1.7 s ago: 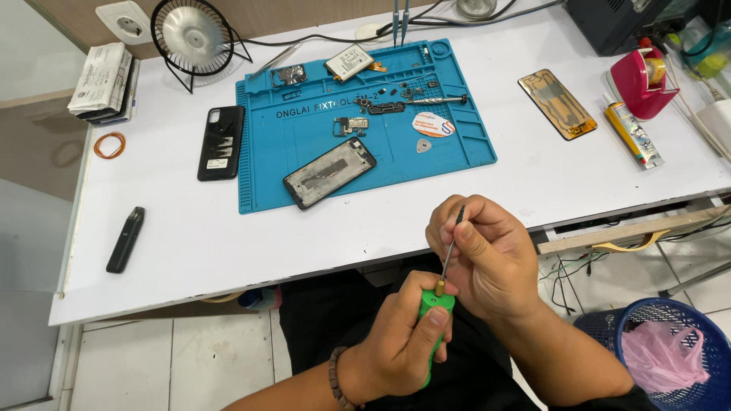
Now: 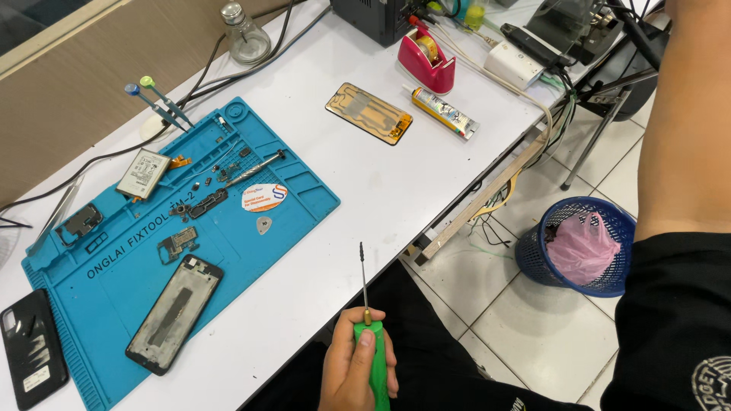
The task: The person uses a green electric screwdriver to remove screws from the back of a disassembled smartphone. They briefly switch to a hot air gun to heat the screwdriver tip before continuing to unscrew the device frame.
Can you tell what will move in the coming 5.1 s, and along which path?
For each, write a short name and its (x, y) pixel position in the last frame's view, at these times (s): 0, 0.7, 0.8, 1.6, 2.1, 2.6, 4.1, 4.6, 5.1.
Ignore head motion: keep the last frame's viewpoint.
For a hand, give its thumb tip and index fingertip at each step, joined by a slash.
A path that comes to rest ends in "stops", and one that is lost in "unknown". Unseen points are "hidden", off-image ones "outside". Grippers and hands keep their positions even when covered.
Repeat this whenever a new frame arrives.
green electric screwdriver: (372, 348) (387, 363) (389, 371) (383, 382) (382, 382) (383, 381) (387, 358) stops
black hot air gun: hidden hidden (628, 206) (494, 243) (493, 245) (493, 243) hidden hidden hidden
left hand: (367, 329)/(387, 320) (382, 336)/(402, 329) (385, 343)/(404, 336) (381, 356)/(400, 348) (380, 356)/(399, 347) (381, 355)/(399, 347) (379, 335)/(402, 330) stops

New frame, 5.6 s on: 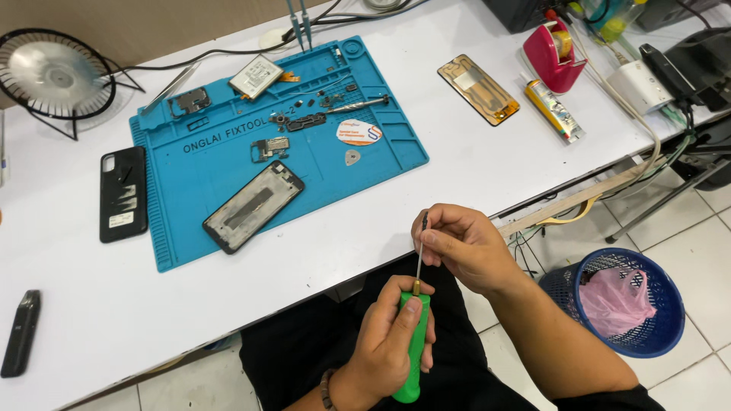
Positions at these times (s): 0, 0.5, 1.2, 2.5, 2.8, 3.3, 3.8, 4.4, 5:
green electric screwdriver: (415, 322) (389, 327) (379, 351) (314, 397) (296, 367) (291, 331) (382, 193) (367, 157) (318, 128)
smartphone frame with gray metal interior: (254, 207) (254, 207) (254, 207) (254, 207) (254, 207) (254, 207) (254, 207) (241, 181) (225, 172)
left hand: (415, 299)/(432, 294) (385, 302)/(409, 298) (384, 333)/(408, 333) (303, 377)/(338, 343) (283, 359)/(313, 326) (253, 350)/(263, 313) (254, 236)/(211, 191) (244, 174)/(230, 181) (214, 148)/(234, 140)
right hand: (422, 236)/(427, 238) (392, 227)/(398, 230) (529, 106)/(521, 116) unknown

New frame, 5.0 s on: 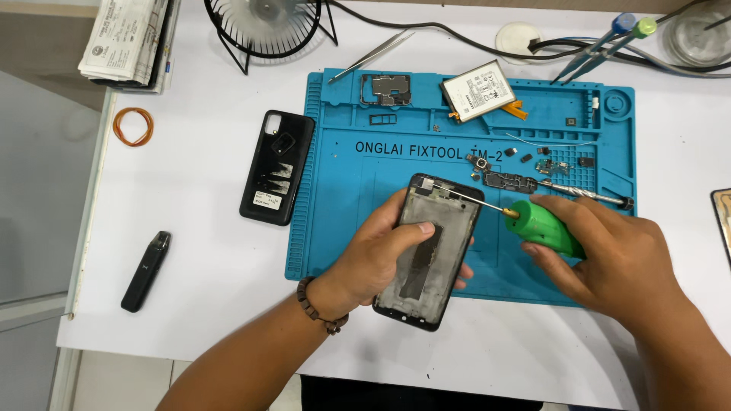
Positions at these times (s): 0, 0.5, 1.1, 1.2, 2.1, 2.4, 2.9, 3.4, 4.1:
smartphone frame with gray metal interior: (427, 252) (421, 248) (421, 254) (422, 255) (421, 263) (422, 264) (427, 271) (419, 256) (419, 254)
left hand: (431, 223)/(449, 208) (388, 195)/(457, 209) (402, 202)/(460, 223) (402, 202)/(460, 225) (406, 209)/(460, 231) (411, 212)/(459, 238) (414, 219)/(461, 249) (395, 210)/(450, 219) (394, 209)/(449, 217)
right hand: (532, 244)/(541, 200) (535, 250)/(543, 201) (531, 251)/(542, 207) (532, 248)/(543, 206) (534, 258)/(540, 214) (534, 253)/(544, 212) (539, 246)/(552, 204) (538, 261)/(541, 212) (538, 259)/(542, 212)

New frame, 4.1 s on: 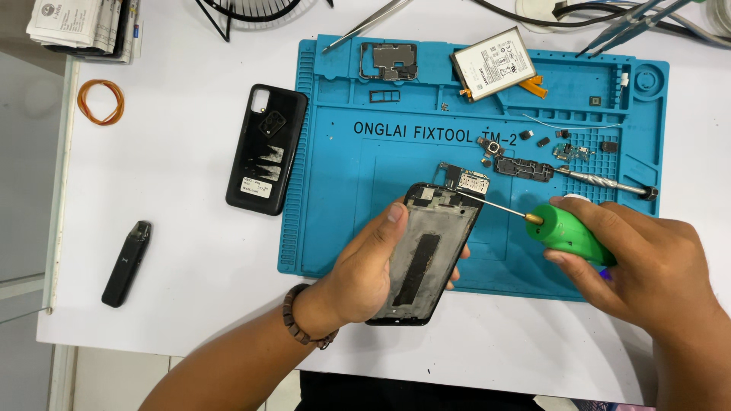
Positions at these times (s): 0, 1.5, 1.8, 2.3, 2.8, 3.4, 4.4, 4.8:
green electric screwdriver: (565, 232) (558, 230) (555, 229) (553, 228) (558, 230) (560, 231) (552, 236) (587, 206)
smartphone frame with gray metal interior: (425, 255) (428, 258) (428, 260) (429, 263) (425, 265) (421, 265) (429, 282) (455, 271)
left hand: (399, 206)/(458, 212) (407, 212)/(463, 210) (408, 212)/(465, 213) (413, 214)/(467, 214) (418, 211)/(465, 237) (420, 209)/(461, 243) (433, 218)/(480, 259) (388, 201)/(486, 210)
right hand: (552, 256)/(559, 204) (544, 253)/(554, 207) (542, 249)/(552, 204) (539, 248)/(550, 204) (544, 249)/(557, 202) (545, 251)/(559, 203) (539, 277)/(535, 214) (533, 247)/(542, 198)

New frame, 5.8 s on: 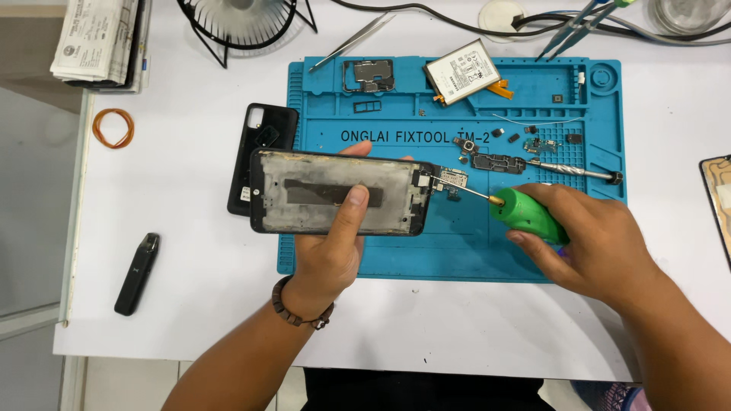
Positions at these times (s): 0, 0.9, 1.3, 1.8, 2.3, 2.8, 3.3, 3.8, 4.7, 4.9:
green electric screwdriver: (527, 213) (536, 211) (527, 216) (519, 215) (512, 217) (509, 217) (506, 217) (504, 216) (499, 215) (498, 214)
smartphone frame with gray metal interior: (340, 193) (346, 191) (358, 196) (372, 203) (381, 209) (386, 211) (389, 212) (392, 214) (397, 217) (399, 218)
left hand: (361, 186)/(368, 148) (368, 188)/(373, 162) (379, 196)/(389, 172) (394, 205)/(403, 177) (402, 212)/(414, 186) (409, 216)/(422, 189) (413, 221)/(421, 196) (415, 224)/(422, 219) (420, 230)/(428, 220) (423, 231)/(431, 213)
right hand: (516, 237)/(522, 193) (523, 231)/(537, 188) (515, 235)/(529, 192) (507, 235)/(519, 192) (500, 237)/(513, 193) (498, 238)/(509, 194) (493, 238)/(505, 193) (490, 237)/(502, 193) stops

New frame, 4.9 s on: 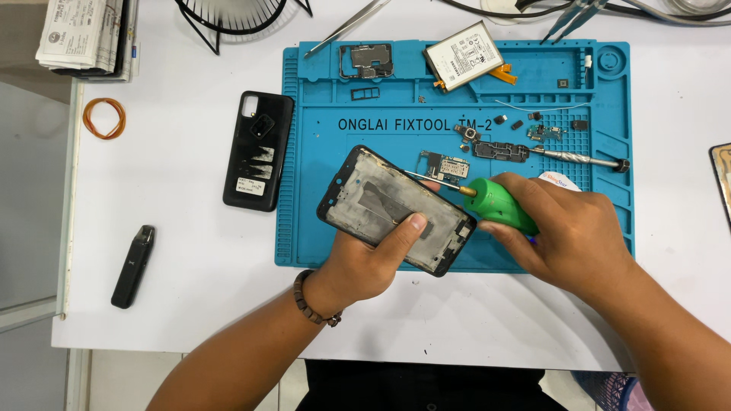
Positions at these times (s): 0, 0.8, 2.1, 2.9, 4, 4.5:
green electric screwdriver: (498, 204) (499, 209) (493, 208) (497, 211) (506, 217) (498, 217)
smartphone frame with gray metal interior: (396, 210) (389, 207) (392, 209) (386, 206) (364, 210) (367, 212)
left hand: (420, 223)/(429, 205) (414, 221)/(420, 214) (417, 223)/(421, 214) (409, 219)/(416, 202) (393, 213)/(402, 183) (392, 211)/(400, 181)
right hand: (484, 229)/(497, 182) (486, 233)/(494, 187) (487, 230)/(492, 187) (494, 231)/(499, 187) (501, 242)/(499, 194) (492, 237)/(495, 195)

